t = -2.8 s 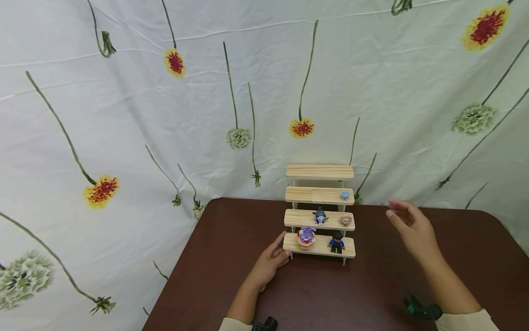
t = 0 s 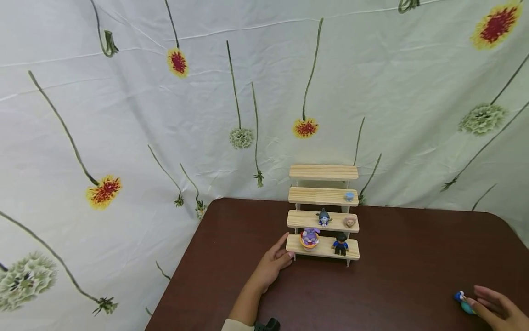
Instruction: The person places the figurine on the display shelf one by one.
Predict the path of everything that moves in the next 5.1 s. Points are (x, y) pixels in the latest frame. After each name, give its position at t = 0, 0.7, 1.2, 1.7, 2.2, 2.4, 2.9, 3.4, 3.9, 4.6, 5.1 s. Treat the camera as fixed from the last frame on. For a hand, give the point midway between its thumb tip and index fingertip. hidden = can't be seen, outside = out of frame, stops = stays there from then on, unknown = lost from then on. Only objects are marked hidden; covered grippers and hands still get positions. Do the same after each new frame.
blue and white figurine with teal hat: (465, 303) (470, 300) (473, 296) (468, 287) (465, 282) (461, 279) (455, 274) (451, 266) (446, 259) (439, 252) (435, 247)

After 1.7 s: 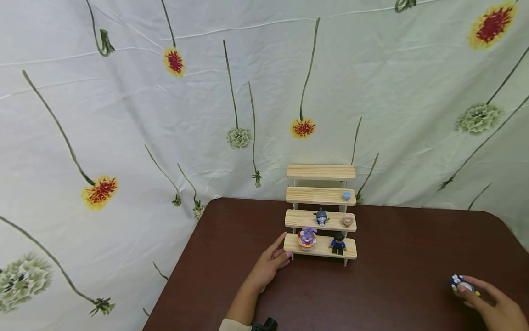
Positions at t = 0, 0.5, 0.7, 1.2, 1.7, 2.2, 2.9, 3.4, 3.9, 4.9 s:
blue and white figurine with teal hat: (464, 286) (461, 281) (457, 278) (451, 273) (447, 265) (442, 258) (435, 251) (431, 246) (428, 240) (416, 224)
right hand: (448, 278) (445, 273) (442, 270) (436, 266) (431, 257) (427, 252) (421, 247) (416, 240) (411, 233) (400, 218)

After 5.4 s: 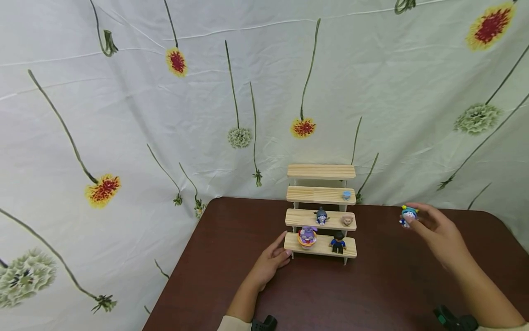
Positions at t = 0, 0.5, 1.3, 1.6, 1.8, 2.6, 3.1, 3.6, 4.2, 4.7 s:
blue and white figurine with teal hat: (408, 217) (397, 209) (379, 198) (373, 193) (370, 190) (352, 180) (339, 185) (332, 189) stops
right hand: (394, 211) (384, 204) (365, 193) (360, 189) (357, 185) (340, 177) (327, 181) (320, 185) stops

